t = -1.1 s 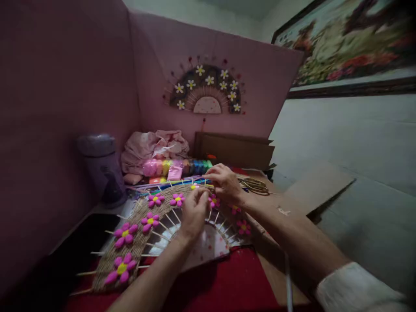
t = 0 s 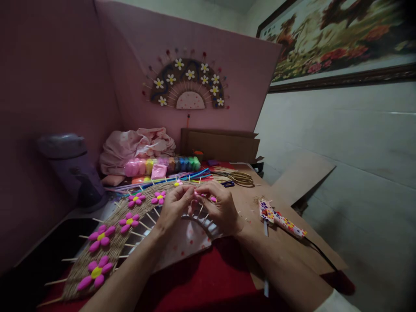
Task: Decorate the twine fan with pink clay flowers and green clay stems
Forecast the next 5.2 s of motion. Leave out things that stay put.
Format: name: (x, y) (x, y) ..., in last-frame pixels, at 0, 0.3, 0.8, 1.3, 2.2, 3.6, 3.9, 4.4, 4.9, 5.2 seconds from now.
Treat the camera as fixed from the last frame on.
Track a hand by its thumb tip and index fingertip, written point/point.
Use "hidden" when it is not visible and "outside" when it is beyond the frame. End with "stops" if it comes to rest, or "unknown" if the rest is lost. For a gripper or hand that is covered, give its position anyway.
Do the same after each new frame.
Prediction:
small light pink clay piece: (196, 193) (196, 194) (198, 195) (199, 189) (195, 193) (198, 195) (197, 196) (196, 194) (195, 194) (181, 193)
left hand: (195, 190)/(197, 191) (196, 191)/(195, 195) (198, 194)/(195, 194) (194, 186)/(192, 195) (195, 188)/(194, 202) (197, 189)/(194, 204) (198, 191)/(194, 203) (198, 188)/(192, 203) (200, 190)/(194, 203) (189, 185)/(186, 192)
right hand: (197, 196)/(195, 196) (197, 197)/(195, 198) (200, 197)/(205, 196) (204, 187)/(204, 188) (198, 196)/(197, 195) (200, 197)/(198, 195) (198, 199)/(197, 195) (199, 197)/(198, 197) (197, 197)/(198, 198) (200, 193)/(202, 193)

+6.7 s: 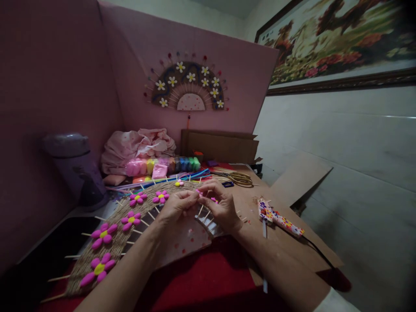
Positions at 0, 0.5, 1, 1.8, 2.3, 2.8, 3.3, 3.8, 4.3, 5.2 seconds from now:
small light pink clay piece: (198, 193) (198, 193) (188, 192) (188, 192) (183, 196) (185, 192) (188, 194) (197, 195) stops
left hand: (200, 193)/(196, 204) (201, 189)/(196, 199) (192, 188)/(191, 186) (189, 182)/(193, 185) (186, 187)/(187, 190) (191, 190)/(187, 189) (193, 195)/(193, 185) (199, 191)/(197, 201) (197, 188)/(194, 202) (200, 191)/(196, 202)

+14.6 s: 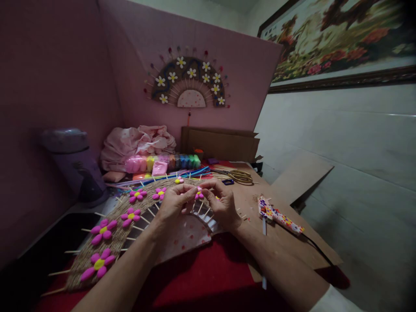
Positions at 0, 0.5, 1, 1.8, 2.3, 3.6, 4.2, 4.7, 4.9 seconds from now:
small light pink clay piece: (199, 189) (199, 191) (198, 190) (175, 170) (174, 176) (174, 178) (172, 178) (164, 168) (170, 166)
left hand: (200, 188)/(197, 194) (200, 188)/(195, 193) (201, 189)/(197, 194) (180, 169)/(175, 169) (173, 175)/(174, 174) (173, 178)/(176, 178) (168, 180)/(176, 181) (165, 169)/(167, 169) (171, 166)/(166, 172)
right hand: (201, 190)/(201, 189) (200, 191)/(201, 191) (201, 192)/(200, 191) (197, 184)/(197, 189) (189, 168)/(189, 172) (186, 175)/(183, 174) stops

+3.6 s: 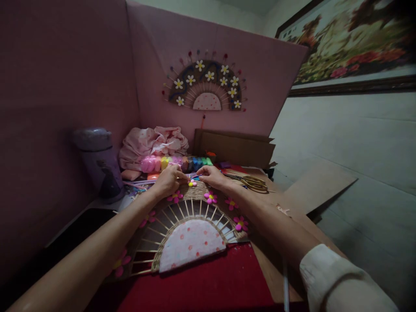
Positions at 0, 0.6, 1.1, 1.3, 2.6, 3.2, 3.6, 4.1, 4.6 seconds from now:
small light pink clay piece: (188, 179) (187, 180) (179, 170) (184, 168) (189, 177) stops
left hand: (187, 180)/(189, 180) (182, 182)/(190, 183) (180, 170)/(181, 170) (185, 168)/(181, 174) (188, 180)/(193, 177) (190, 181)/(193, 175) (190, 181)/(193, 174) (192, 179)/(194, 177) (195, 180)/(195, 176)

